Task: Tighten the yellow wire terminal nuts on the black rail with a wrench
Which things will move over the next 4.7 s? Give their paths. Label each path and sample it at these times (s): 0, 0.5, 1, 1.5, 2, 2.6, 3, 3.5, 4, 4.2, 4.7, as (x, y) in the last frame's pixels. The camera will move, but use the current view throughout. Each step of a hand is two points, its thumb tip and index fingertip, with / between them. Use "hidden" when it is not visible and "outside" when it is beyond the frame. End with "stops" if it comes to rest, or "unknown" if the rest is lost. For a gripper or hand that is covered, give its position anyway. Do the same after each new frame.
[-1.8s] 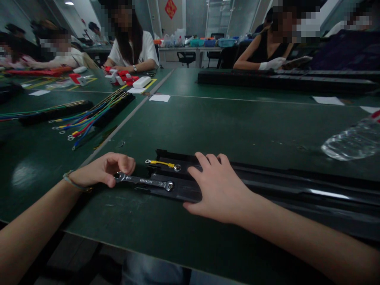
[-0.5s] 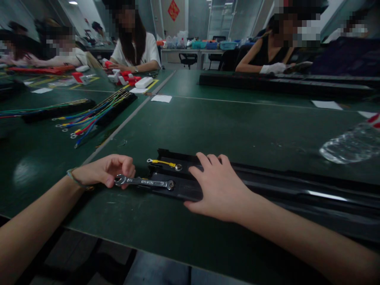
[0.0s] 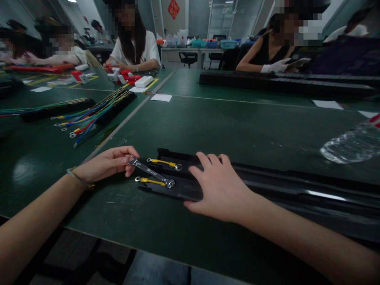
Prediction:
silver combination wrench: (151, 173) (150, 174) (145, 181) (153, 172) (148, 177) (150, 174) (153, 172) (146, 179) (146, 179) (152, 172) (151, 172)
left hand: (129, 161)/(137, 158) (127, 165)/(134, 161) (116, 182)/(123, 174) (131, 161)/(139, 157) (120, 174)/(126, 167) (124, 168)/(130, 163) (130, 162)/(136, 157) (117, 180)/(124, 170) (118, 179)/(124, 170) (130, 164)/(135, 159) (129, 164)/(134, 160)

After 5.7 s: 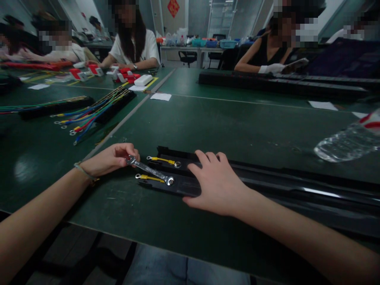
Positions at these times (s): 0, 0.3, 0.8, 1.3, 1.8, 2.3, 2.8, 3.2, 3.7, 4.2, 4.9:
silver combination wrench: (151, 171) (153, 169) (152, 169) (144, 180) (151, 170) (151, 170) (144, 179) (150, 172) (152, 170) (144, 180) (153, 170)
left hand: (127, 163)/(132, 158) (132, 158)/(136, 153) (130, 160)/(133, 156) (114, 188)/(121, 174) (130, 160)/(134, 157) (130, 162)/(134, 158) (115, 187)/(122, 174) (126, 163)/(132, 160) (132, 161)/(137, 157) (115, 186)/(123, 175) (134, 160)/(139, 155)

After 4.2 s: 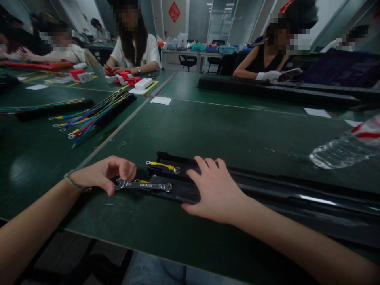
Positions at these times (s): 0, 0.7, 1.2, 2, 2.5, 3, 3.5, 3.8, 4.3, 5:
silver combination wrench: (143, 186) (152, 175) (147, 179) (150, 176) (149, 177) (144, 184) (152, 175) (149, 177) (144, 184) (150, 176)
left hand: (115, 192)/(122, 180) (133, 165)/(139, 160) (123, 176)/(128, 169) (130, 168)/(135, 163) (128, 171)/(131, 166) (117, 189)/(126, 178) (133, 167)/(139, 161) (127, 171)/(131, 166) (116, 190)/(125, 179) (131, 169)/(134, 165)

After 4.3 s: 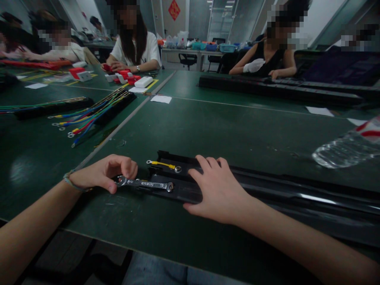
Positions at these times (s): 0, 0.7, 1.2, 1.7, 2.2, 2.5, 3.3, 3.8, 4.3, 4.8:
silver combination wrench: (145, 184) (150, 176) (151, 176) (145, 185) (149, 178) (151, 175) (144, 185) (148, 179) stops
left hand: (116, 190)/(125, 179) (131, 169)/(135, 165) (131, 168)/(134, 165) (116, 192)/(123, 180) (126, 175)/(131, 169) (132, 169)/(136, 165) (113, 192)/(124, 180) (122, 176)/(130, 170) (126, 171)/(133, 166) (125, 172)/(131, 167)

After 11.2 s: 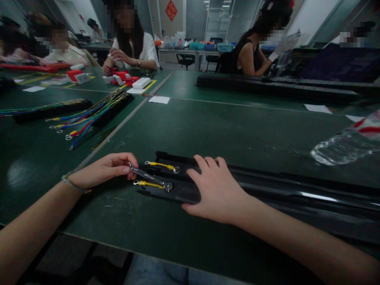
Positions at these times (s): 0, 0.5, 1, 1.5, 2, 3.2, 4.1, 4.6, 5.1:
silver combination wrench: (150, 177) (148, 179) (144, 183) (149, 178) (150, 176) (146, 181) (148, 179) stops
left hand: (132, 170)/(136, 169) (128, 168)/(133, 171) (117, 184)/(124, 182) (127, 169)/(134, 167) (130, 165)/(137, 164) (118, 178)/(125, 175) (125, 171)/(131, 170) (126, 172)/(132, 171) (127, 173)/(132, 173)

